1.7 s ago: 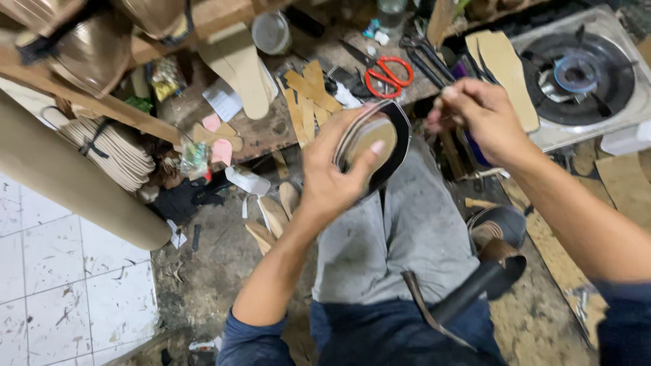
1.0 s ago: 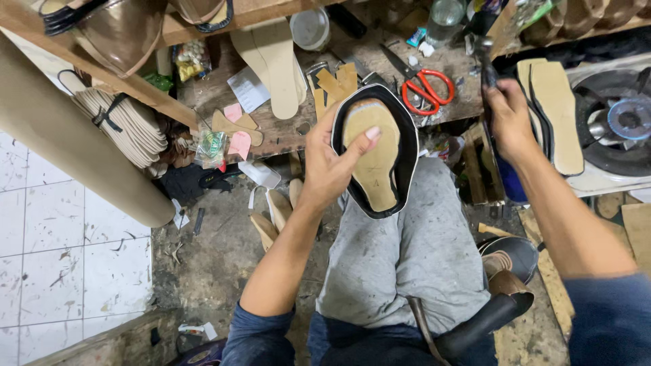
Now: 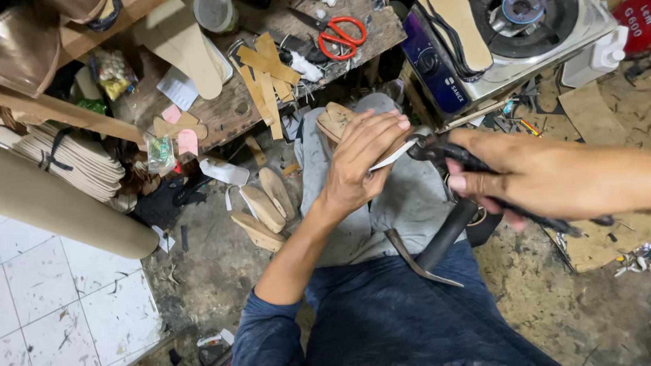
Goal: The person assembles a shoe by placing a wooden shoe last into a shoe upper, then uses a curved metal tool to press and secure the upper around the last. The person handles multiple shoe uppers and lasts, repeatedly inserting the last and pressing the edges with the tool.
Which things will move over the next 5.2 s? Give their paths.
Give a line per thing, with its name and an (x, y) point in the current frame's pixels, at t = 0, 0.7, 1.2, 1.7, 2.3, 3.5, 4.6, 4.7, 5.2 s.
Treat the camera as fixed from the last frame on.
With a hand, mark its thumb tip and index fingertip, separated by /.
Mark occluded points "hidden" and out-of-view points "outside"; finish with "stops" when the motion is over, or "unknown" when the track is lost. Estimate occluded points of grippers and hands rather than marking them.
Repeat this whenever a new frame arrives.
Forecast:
bronze shoe upper on wooden last: (368, 140) (356, 84) (367, 85) (361, 87) (374, 104) (374, 104) (366, 172) stops
black metal lasting pincers: (478, 175) (389, 108) (420, 123) (422, 125) (425, 128) (396, 125) (380, 256) stops
black-handled hammer with curved metal head: (439, 244) (439, 244) (439, 244) (439, 244) (439, 244) (439, 244) (484, 265) (503, 235) (438, 149)
left hand: (397, 151)/(406, 123) (361, 93)/(362, 47) (369, 82)/(368, 45) (361, 74)/(355, 38) (380, 109)/(384, 72) (372, 113)/(378, 68) (354, 127)/(336, 95) (355, 129)/(337, 95) (369, 142)/(368, 115)
right hand: (450, 182)/(454, 167) (381, 120)/(395, 114) (416, 140)/(414, 132) (490, 307)/(469, 305) (409, 143)/(412, 126) (387, 139)/(402, 125) (509, 265)/(490, 245) (534, 245)/(516, 219) (404, 155)/(406, 137)

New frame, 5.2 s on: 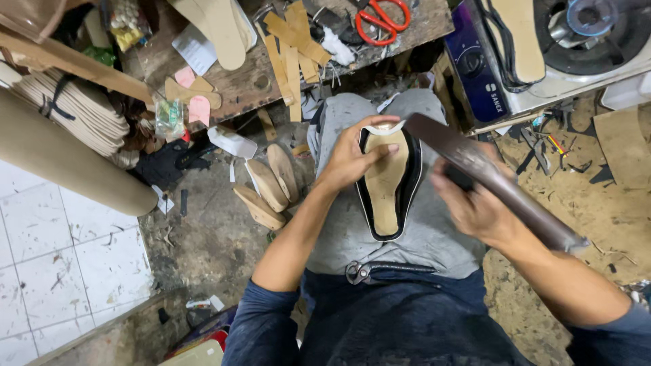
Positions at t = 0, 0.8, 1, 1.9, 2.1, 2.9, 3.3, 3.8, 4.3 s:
bronze shoe upper on wooden last: (388, 179) (384, 185) (389, 185) (378, 161) (406, 148) (368, 114) (405, 232) (406, 254) (406, 250)
black-handled hammer with curved metal head: (473, 178) (424, 161) (478, 189) (447, 263) stops
left hand: (395, 151)/(400, 122) (387, 151)/(394, 119) (391, 151)/(393, 121) (365, 132)/(361, 92) (345, 114)/(330, 71) (344, 112)/(350, 97) (383, 247)/(372, 196) (366, 223)/(366, 229) (365, 221)/(431, 211)
right hand: (436, 180)/(441, 160) (413, 164)/(426, 158) (420, 174)/(429, 163) (452, 197)/(439, 168) (455, 198)/(440, 156) (440, 168)/(427, 144) (441, 204)/(435, 194) (446, 226)/(451, 222) (442, 210)/(440, 204)

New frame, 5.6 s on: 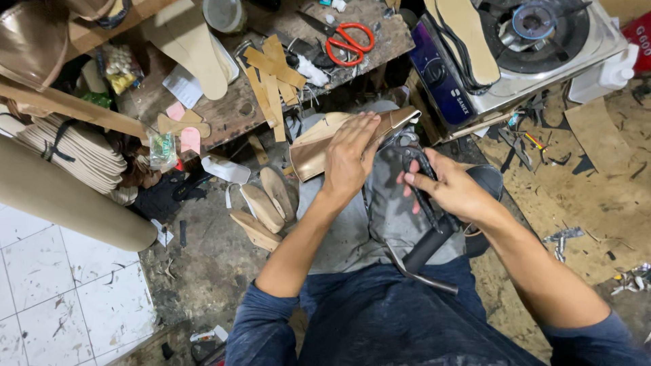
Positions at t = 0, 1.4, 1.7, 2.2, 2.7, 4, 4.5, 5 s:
bronze shoe upper on wooden last: (346, 142) (355, 132) (356, 132) (358, 126) (339, 126) (347, 129) stops
black metal lasting pincers: (419, 178) (414, 136) (415, 138) (406, 124) (417, 154) (336, 169) (335, 171) (350, 167)
left hand: (377, 140)/(375, 117) (393, 112)/(394, 94) (394, 122)/(394, 92) (388, 122)/(392, 91) (314, 131)/(285, 108) (300, 158)/(299, 137) (313, 143)/(313, 129) (317, 163)/(310, 129)
right hand: (407, 177)/(410, 173) (407, 153)/(417, 142) (407, 141)/(420, 136) (399, 126)/(403, 121) (405, 148)/(403, 151) (330, 180)/(339, 172) (331, 181)/(340, 170) (343, 180)/(355, 171)

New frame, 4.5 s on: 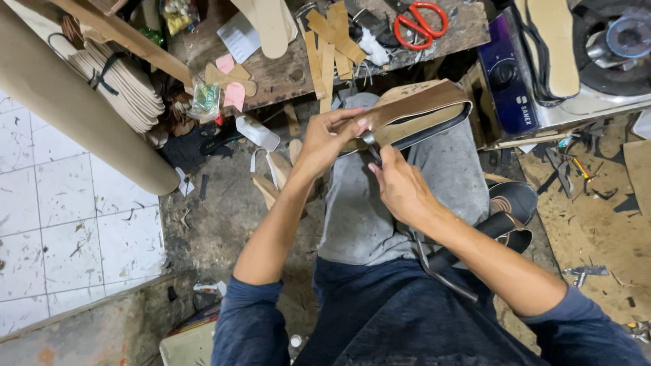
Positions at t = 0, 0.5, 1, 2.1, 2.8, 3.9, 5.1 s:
bronze shoe upper on wooden last: (405, 117) (408, 119) (409, 119) (375, 125) (389, 122) (436, 163) (488, 141)
black metal lasting pincers: (378, 158) (394, 157) (402, 196) (385, 245) stops
left hand: (364, 125)/(367, 110) (365, 147)/(366, 110) (363, 148)/(365, 110) (368, 143)/(371, 129) (377, 156)/(378, 127) (435, 125)/(434, 101) (399, 117)/(403, 77)
right hand: (375, 167)/(387, 158) (388, 169)/(402, 162) (380, 171)/(387, 159) (413, 204)/(428, 168) (449, 232)/(452, 225) (471, 178)/(424, 169) (529, 174)/(503, 160)

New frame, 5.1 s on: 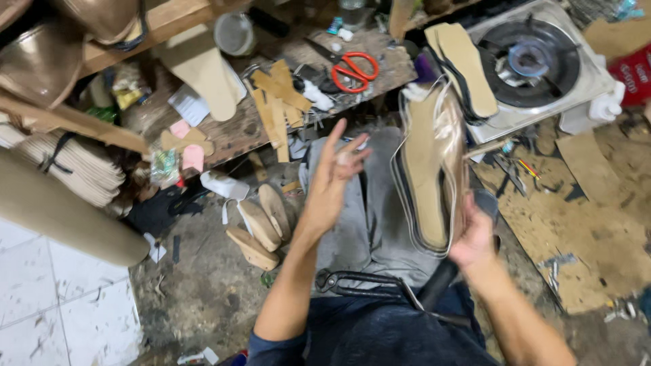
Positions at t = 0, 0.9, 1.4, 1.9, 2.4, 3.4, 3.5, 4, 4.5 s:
bronze shoe upper on wooden last: (432, 168) (619, 54) (580, 37) (522, 94) (373, 173) (402, 136) (407, 134) (398, 139) (401, 138)
black metal lasting pincers: (358, 284) (358, 284) (358, 284) (358, 284) (358, 284) (465, 122) (461, 115) (433, 117) (446, 168)
left hand: (343, 165)/(341, 129) (330, 187)/(333, 175) (333, 186)/(336, 174) (346, 169)/(351, 154) (363, 142)/(359, 121) (403, 125)/(406, 91) (402, 127)/(406, 94) (405, 136)/(406, 104) (403, 138)/(405, 106)
right hand: (473, 193)/(448, 183) (593, 46)/(597, 26) (595, 42)/(608, 30) (570, 105)/(553, 99) (395, 221)/(380, 220) (436, 144)/(450, 136) (428, 133)/(447, 120) (417, 131)/(432, 117) (443, 176)/(436, 176)

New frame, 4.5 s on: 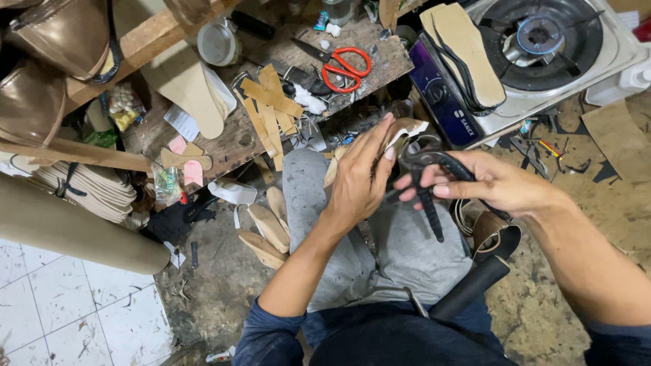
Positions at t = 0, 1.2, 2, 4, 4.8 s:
bronze shoe upper on wooden last: (387, 150) (360, 174) (287, 208) (353, 136) (330, 157)
black metal lasting pincers: (437, 181) (424, 220) (402, 238) (407, 185) (428, 221)
left hand: (390, 150)/(388, 116) (366, 159)/(351, 117) (279, 205)/(256, 186) (349, 103)/(336, 82) (332, 152)/(300, 125)
right hand: (436, 190)/(428, 188) (419, 226)/(412, 227) (394, 235)/(390, 240) (412, 208)/(410, 212) (420, 210)/(413, 218)

